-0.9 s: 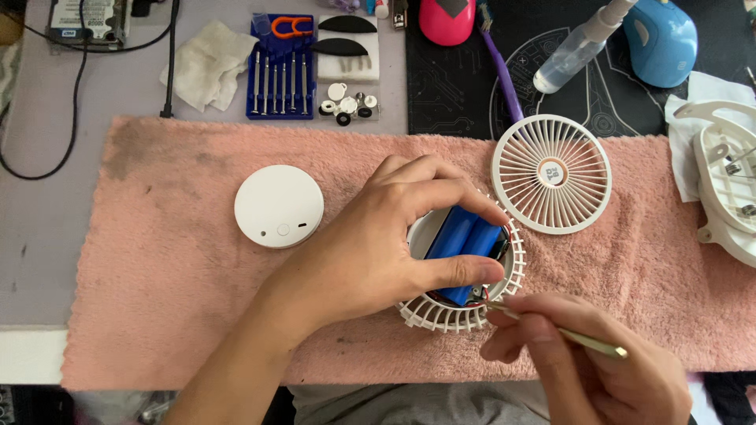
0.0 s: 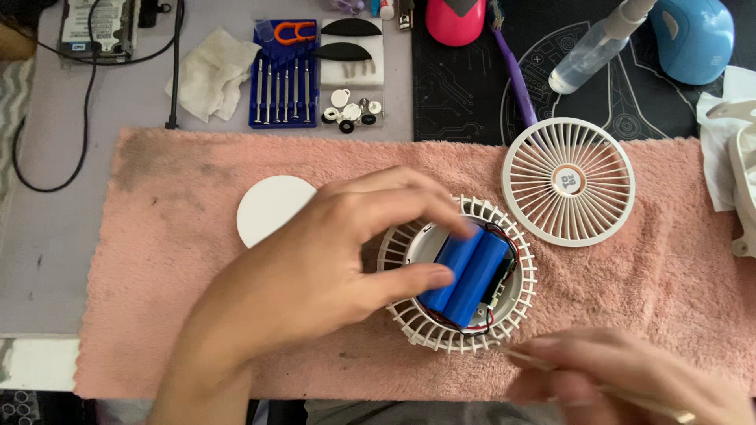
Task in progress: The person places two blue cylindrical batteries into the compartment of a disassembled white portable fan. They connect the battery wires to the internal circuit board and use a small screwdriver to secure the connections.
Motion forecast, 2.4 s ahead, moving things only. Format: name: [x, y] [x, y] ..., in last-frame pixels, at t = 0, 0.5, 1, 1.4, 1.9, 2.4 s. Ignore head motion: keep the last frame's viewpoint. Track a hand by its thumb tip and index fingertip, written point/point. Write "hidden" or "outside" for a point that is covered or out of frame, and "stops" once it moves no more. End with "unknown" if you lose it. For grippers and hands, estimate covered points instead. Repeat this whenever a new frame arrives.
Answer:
slim metal screwdriver: [597, 385] [546, 373] [535, 377] [546, 383] [557, 389] [571, 373]
left hand: [452, 278]/[473, 242] [409, 335]/[414, 315] [435, 345]/[442, 316] [431, 331]/[415, 334] [440, 338]/[438, 332] [440, 347]/[429, 334]
right hand: [557, 391]/[513, 355] [502, 364]/[474, 342] [493, 381]/[464, 332] [499, 403]/[463, 360] [517, 394]/[497, 345] [526, 383]/[500, 346]

